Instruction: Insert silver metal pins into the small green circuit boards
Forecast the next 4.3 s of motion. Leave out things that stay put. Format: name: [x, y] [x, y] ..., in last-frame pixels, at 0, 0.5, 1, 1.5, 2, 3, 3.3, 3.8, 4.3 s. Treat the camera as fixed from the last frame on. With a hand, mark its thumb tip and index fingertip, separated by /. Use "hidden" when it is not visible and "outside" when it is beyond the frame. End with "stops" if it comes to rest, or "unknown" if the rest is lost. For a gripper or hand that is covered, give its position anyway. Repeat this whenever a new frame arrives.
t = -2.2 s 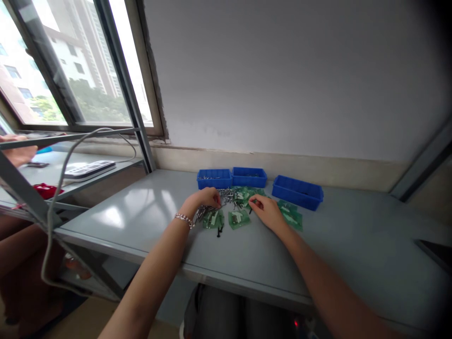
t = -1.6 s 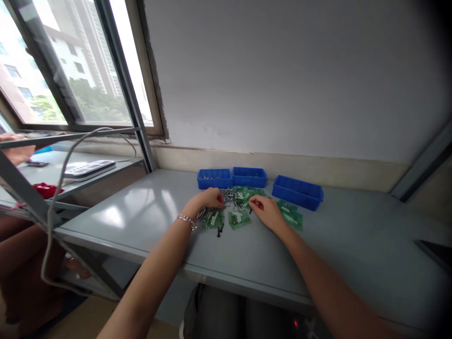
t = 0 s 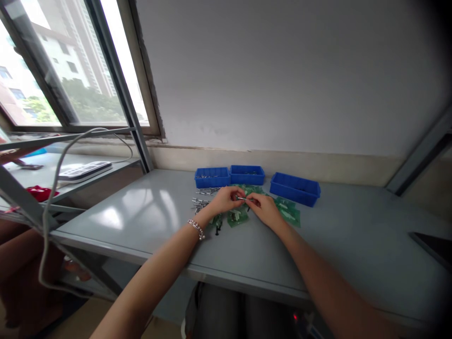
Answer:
silver metal pin: [242, 199] [241, 198] [242, 198] [242, 197] [242, 197] [241, 196] [241, 196] [239, 193] [199, 175]
left hand: [243, 202]/[245, 197] [242, 201]/[245, 198] [243, 203]/[245, 198] [243, 201]/[242, 201] [245, 201]/[244, 201] [244, 199]/[242, 196] [244, 199]/[243, 195] [243, 194]/[241, 192] [203, 172]/[202, 171]

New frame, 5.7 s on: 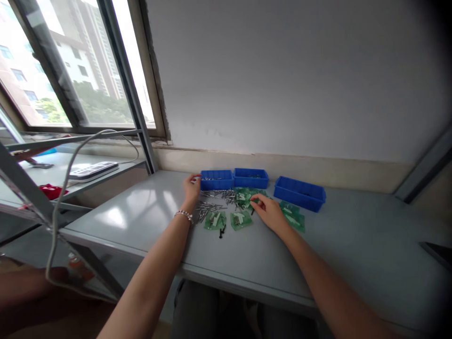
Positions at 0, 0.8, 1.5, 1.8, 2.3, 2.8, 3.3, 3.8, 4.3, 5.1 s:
silver metal pin: hidden hidden hidden hidden hidden hidden hidden [220, 188] [233, 191] [241, 193]
left hand: [199, 178]/[201, 176] [200, 179]/[201, 176] [200, 179]/[201, 176] [200, 181]/[201, 175] [201, 182]/[201, 175] [207, 184]/[210, 180] [212, 197]/[217, 195] [221, 191]/[221, 186] [237, 192]/[235, 189] [246, 195]/[242, 193]

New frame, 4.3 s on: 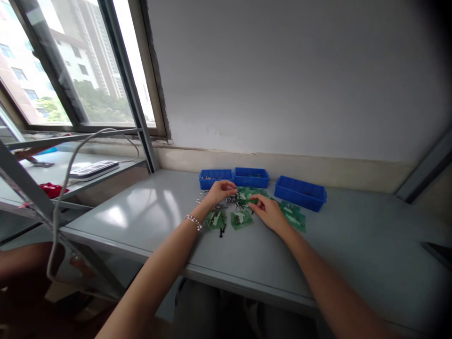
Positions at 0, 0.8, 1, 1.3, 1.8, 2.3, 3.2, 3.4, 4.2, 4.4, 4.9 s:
silver metal pin: [234, 190] [241, 192] [242, 193] [243, 194] [244, 195] stops
left hand: [238, 191]/[235, 188] [246, 195]/[242, 192] [247, 196]/[243, 193] [248, 197]/[244, 194] [248, 198]/[245, 195] [249, 200]/[247, 199] stops

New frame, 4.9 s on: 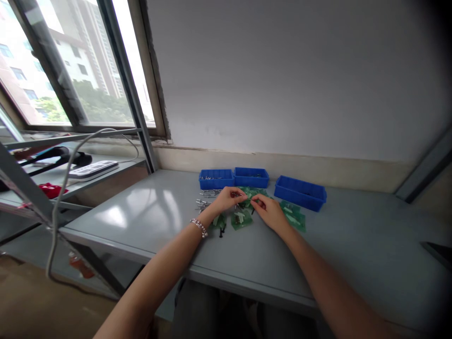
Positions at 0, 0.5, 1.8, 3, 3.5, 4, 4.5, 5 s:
silver metal pin: [246, 197] [247, 199] [243, 195] [196, 172] [202, 178] stops
left hand: [249, 198]/[247, 198] [250, 202]/[249, 199] [248, 196]/[246, 198] [199, 171]/[197, 169] [203, 179]/[203, 178] stops

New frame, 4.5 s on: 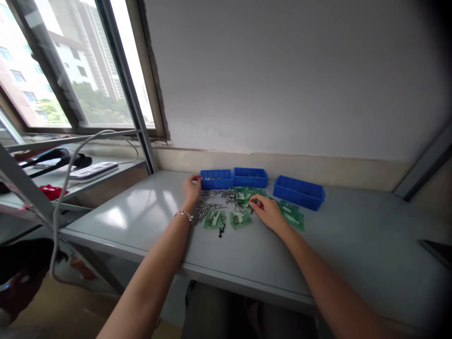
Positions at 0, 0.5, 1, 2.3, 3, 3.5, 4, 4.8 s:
left hand: [200, 178]/[201, 177] [201, 178]/[201, 177] [201, 179]/[200, 176] [211, 193]/[215, 190] [243, 205]/[247, 205] [246, 207]/[246, 208] [246, 198]/[245, 200] [249, 201]/[248, 203]

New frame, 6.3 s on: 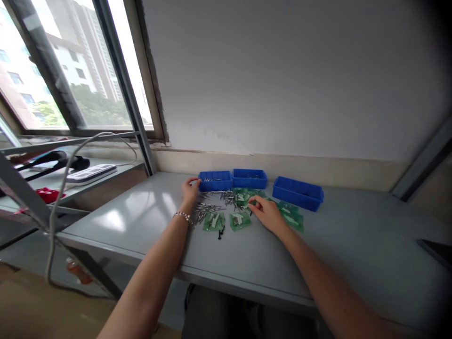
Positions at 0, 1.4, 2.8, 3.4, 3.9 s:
silver metal pin: hidden hidden [238, 196] [246, 205] [246, 201]
left hand: [200, 180]/[199, 180] [227, 204]/[225, 203] [240, 196]/[239, 197] [247, 209]/[246, 209] [248, 205]/[248, 206]

